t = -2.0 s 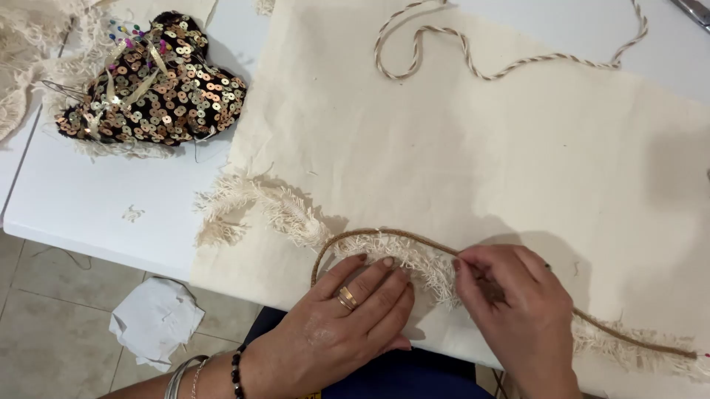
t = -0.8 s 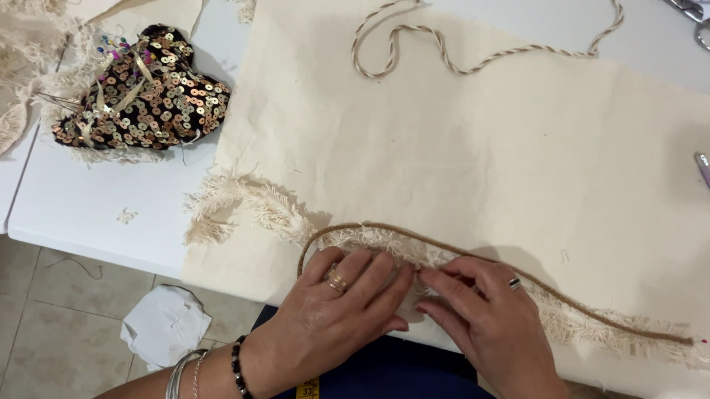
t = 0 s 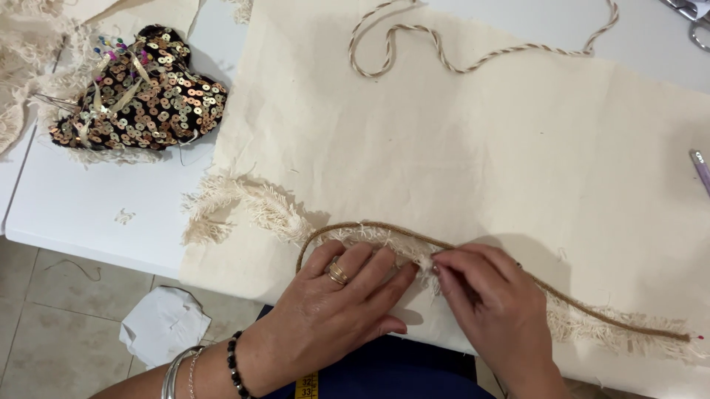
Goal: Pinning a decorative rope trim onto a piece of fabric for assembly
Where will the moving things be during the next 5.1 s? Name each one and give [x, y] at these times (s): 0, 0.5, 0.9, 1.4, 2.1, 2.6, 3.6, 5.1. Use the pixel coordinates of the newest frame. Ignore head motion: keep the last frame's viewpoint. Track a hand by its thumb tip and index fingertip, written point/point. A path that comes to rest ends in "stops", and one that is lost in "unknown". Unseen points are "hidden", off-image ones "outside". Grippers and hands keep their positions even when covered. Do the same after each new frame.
brown rope: [437, 243] [432, 244] [442, 251] [447, 251] [416, 248] [408, 246] [413, 247] [414, 246]
cream fringe trim: [425, 266] [430, 274] [428, 272] [420, 273] [399, 266] [387, 262] [386, 264] [374, 257]
left hand: [414, 322]/[411, 265] [397, 257]/[412, 250] [395, 252]/[398, 263] [387, 272]/[380, 270] [348, 254]/[342, 259] [343, 250]/[336, 255] [348, 250]/[340, 260] [334, 254]/[333, 256]
right hand: [440, 270]/[437, 257] [453, 271]/[445, 264] [457, 295]/[450, 275] [464, 298]/[439, 273] [447, 317]/[420, 291] [404, 309]/[399, 275] [408, 300]/[390, 285] [374, 282]/[366, 259]

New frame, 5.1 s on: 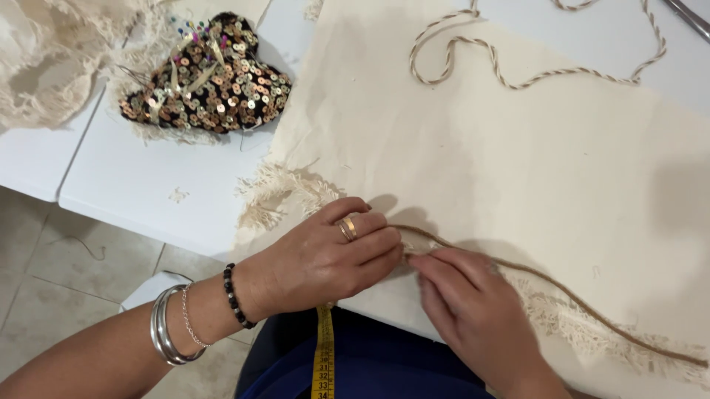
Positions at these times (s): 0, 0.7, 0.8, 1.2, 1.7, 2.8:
brown rope: [463, 249] [435, 229] [433, 229] [442, 213] [426, 233] [417, 209]
cream fringe trim: [422, 257] [405, 246] [403, 246] [409, 248] [415, 259] [415, 259]
left hand: [397, 249]/[393, 251] [345, 197]/[342, 204] [323, 180]/[328, 174] [296, 185]/[312, 179] [306, 196]/[302, 180] [298, 182]/[270, 172]
right hand: [422, 280]/[416, 258] [425, 276]/[384, 241] [425, 276]/[383, 243] [423, 271]/[385, 247] [426, 274]/[379, 245] [427, 282]/[387, 250]

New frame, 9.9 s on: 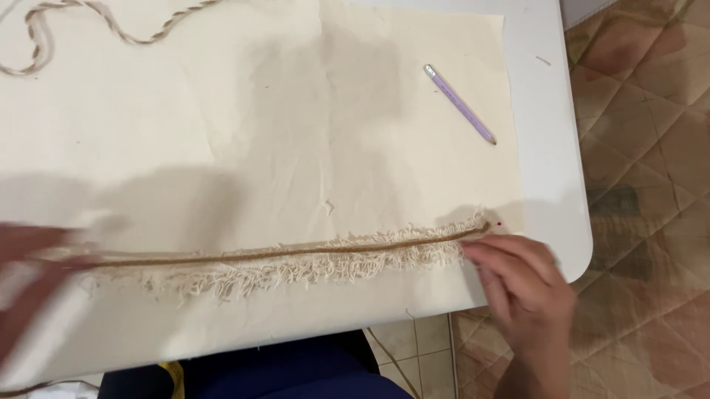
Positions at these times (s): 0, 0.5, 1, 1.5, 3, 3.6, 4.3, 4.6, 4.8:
brown rope: [205, 259] [189, 255] [195, 255] [199, 254] [196, 246] [201, 245] [202, 244] stops
cream fringe trim: [200, 279] [183, 276] [190, 274] [193, 272] [191, 267] stops
left hand: [85, 265]/[114, 229] [389, 248]/[394, 254] [365, 233]/[381, 236] [363, 234]/[376, 243] [396, 246]/[414, 236] [383, 244]/[398, 239] [390, 243]/[388, 250] [387, 242]/[394, 245] [396, 238]/[385, 250]
right hand: [474, 259]/[468, 251] [448, 249]/[448, 241] [437, 265]/[437, 255] [430, 266]/[431, 252] [482, 237]/[487, 228] [486, 241]/[468, 237] [483, 242]/[472, 234] [470, 254]/[452, 242] [459, 256]/[447, 245]

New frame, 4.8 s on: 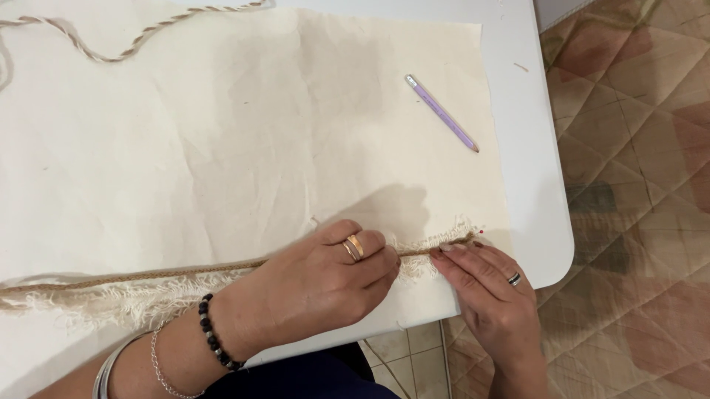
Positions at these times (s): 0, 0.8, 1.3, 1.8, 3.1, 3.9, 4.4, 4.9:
brown rope: [191, 269] [195, 269] [191, 272] [179, 271] [185, 274] [179, 275] [176, 275] [169, 274]
left hand: [386, 258]/[375, 269] [419, 322]/[422, 255] [418, 318]/[419, 250] [382, 262]/[382, 261] [374, 259]/[383, 257] [371, 264]/[380, 256] [349, 248]/[356, 259] [352, 260]/[353, 273]
right hand: [448, 267]/[437, 258] [473, 261]/[449, 245] [460, 274]/[435, 256] [448, 272]/[429, 258] [468, 273]/[441, 250] [449, 282]/[420, 260] [429, 280]/[403, 261] [430, 281]/[405, 262]

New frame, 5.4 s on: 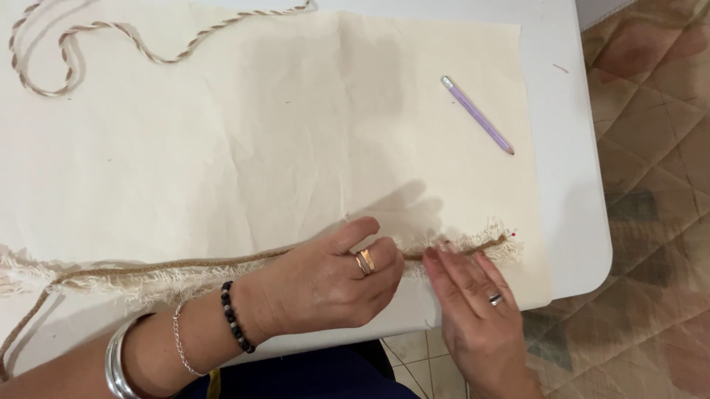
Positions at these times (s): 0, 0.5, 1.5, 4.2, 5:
brown rope: [220, 260] [211, 261] [222, 264] [224, 236] [224, 236]
left hand: [396, 258]/[377, 270] [373, 253]/[368, 256] [406, 327]/[432, 268] [352, 148]/[322, 129] [414, 347]/[415, 262]
right hand: [450, 285]/[431, 262] [453, 286]/[416, 257] [475, 295]/[487, 253] outside [602, 219]/[594, 216]

